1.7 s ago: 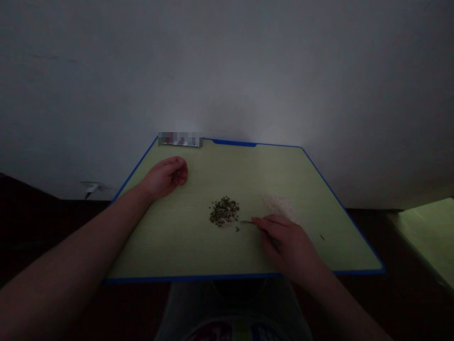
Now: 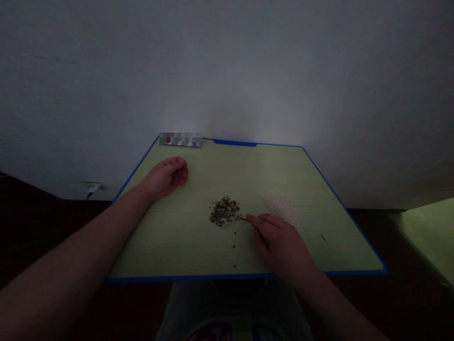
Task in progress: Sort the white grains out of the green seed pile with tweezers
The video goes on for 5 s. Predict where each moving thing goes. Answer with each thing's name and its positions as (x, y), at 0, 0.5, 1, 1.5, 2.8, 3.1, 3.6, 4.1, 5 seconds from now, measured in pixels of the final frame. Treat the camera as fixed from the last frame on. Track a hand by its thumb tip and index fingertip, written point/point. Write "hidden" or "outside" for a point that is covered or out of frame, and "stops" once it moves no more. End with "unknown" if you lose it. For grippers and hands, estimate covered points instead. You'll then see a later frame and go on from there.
curved metal tweezers: (245, 219) (250, 215) (247, 206) (248, 224) (246, 229) (245, 232) (245, 242) (244, 238) (240, 236)
right hand: (258, 229)/(245, 217) (263, 225)/(249, 214) (262, 216)/(245, 206) (266, 231)/(247, 221) (265, 239)/(247, 229) (264, 242)/(246, 232) (264, 248)/(244, 239) (264, 246)/(244, 237) (260, 247)/(241, 237)

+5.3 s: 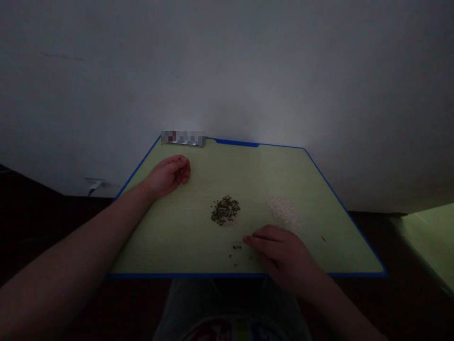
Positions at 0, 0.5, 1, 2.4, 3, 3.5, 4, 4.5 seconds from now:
curved metal tweezers: (243, 242) (239, 265) (244, 266) (246, 233) (242, 234) (225, 246) (245, 230) (271, 226)
right hand: (261, 249)/(240, 242) (258, 263)/(237, 265) (266, 274)/(242, 263) (260, 252)/(247, 240) (258, 251)/(244, 240) (241, 266)/(227, 254) (259, 246)/(246, 237) (280, 239)/(269, 232)

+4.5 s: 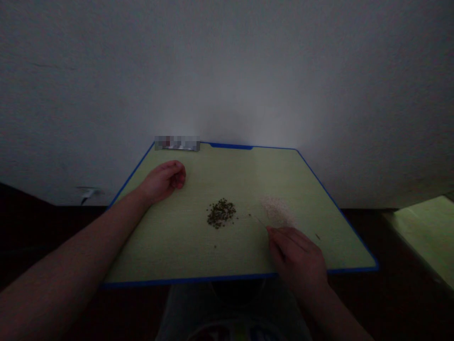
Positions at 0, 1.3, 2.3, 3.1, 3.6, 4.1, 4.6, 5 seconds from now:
curved metal tweezers: (264, 225) (242, 231) (259, 213) (238, 225) (243, 220) (252, 206) (268, 181) (252, 183)
right hand: (273, 238)/(262, 232) (256, 244)/(243, 235) (265, 223)/(257, 216) (252, 239)/(240, 230) (256, 235)/(243, 225) (259, 219)/(250, 208) (275, 187)/(269, 183) (259, 182)/(252, 181)

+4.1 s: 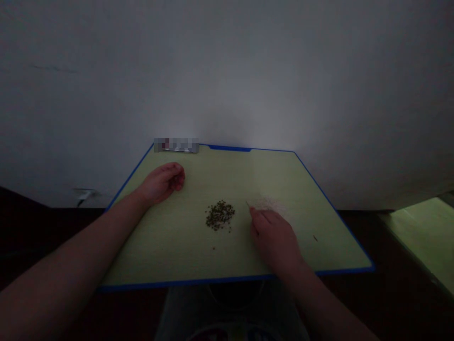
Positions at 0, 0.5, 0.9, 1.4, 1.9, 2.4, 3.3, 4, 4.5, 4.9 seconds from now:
curved metal tweezers: (250, 207) (265, 183) (250, 185) (255, 197) (243, 229) (254, 222) (251, 215) (248, 208) (247, 213) (246, 209)
right hand: (257, 220)/(248, 209) (273, 189)/(266, 185) (257, 184)/(251, 183) (267, 195)/(259, 194) (258, 240)/(245, 232) (266, 236)/(256, 226) (261, 228)/(253, 218) (259, 219)/(248, 210) (258, 223)/(248, 213) (255, 220)/(247, 209)

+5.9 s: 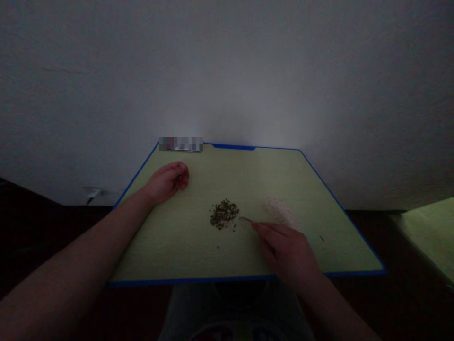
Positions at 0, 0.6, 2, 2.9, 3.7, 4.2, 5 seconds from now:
curved metal tweezers: (250, 221) (245, 229) (217, 250) (239, 252) (230, 255) (234, 253) (213, 252)
right hand: (265, 236)/(250, 225) (263, 243)/(246, 234) (235, 245)/(216, 249) (255, 255)/(240, 250) (248, 255)/(233, 247) (252, 253)/(237, 250) (231, 273)/(215, 257)

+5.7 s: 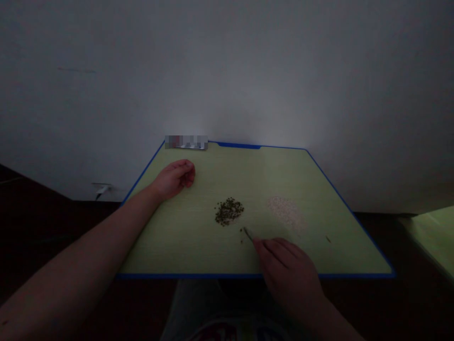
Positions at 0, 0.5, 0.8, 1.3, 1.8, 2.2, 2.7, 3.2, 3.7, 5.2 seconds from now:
curved metal tweezers: (250, 237) (235, 234) (229, 243) (242, 254) (247, 250) (246, 232) (248, 229) (242, 231) (244, 228) (244, 222)
right hand: (266, 255)/(251, 243) (253, 237)/(236, 234) (245, 239)/(229, 240) (260, 258)/(246, 253) (262, 258)/(248, 249) (264, 249)/(248, 238) (262, 248)/(248, 235) (256, 248)/(244, 237) (257, 246)/(243, 234) (256, 239)/(245, 227)

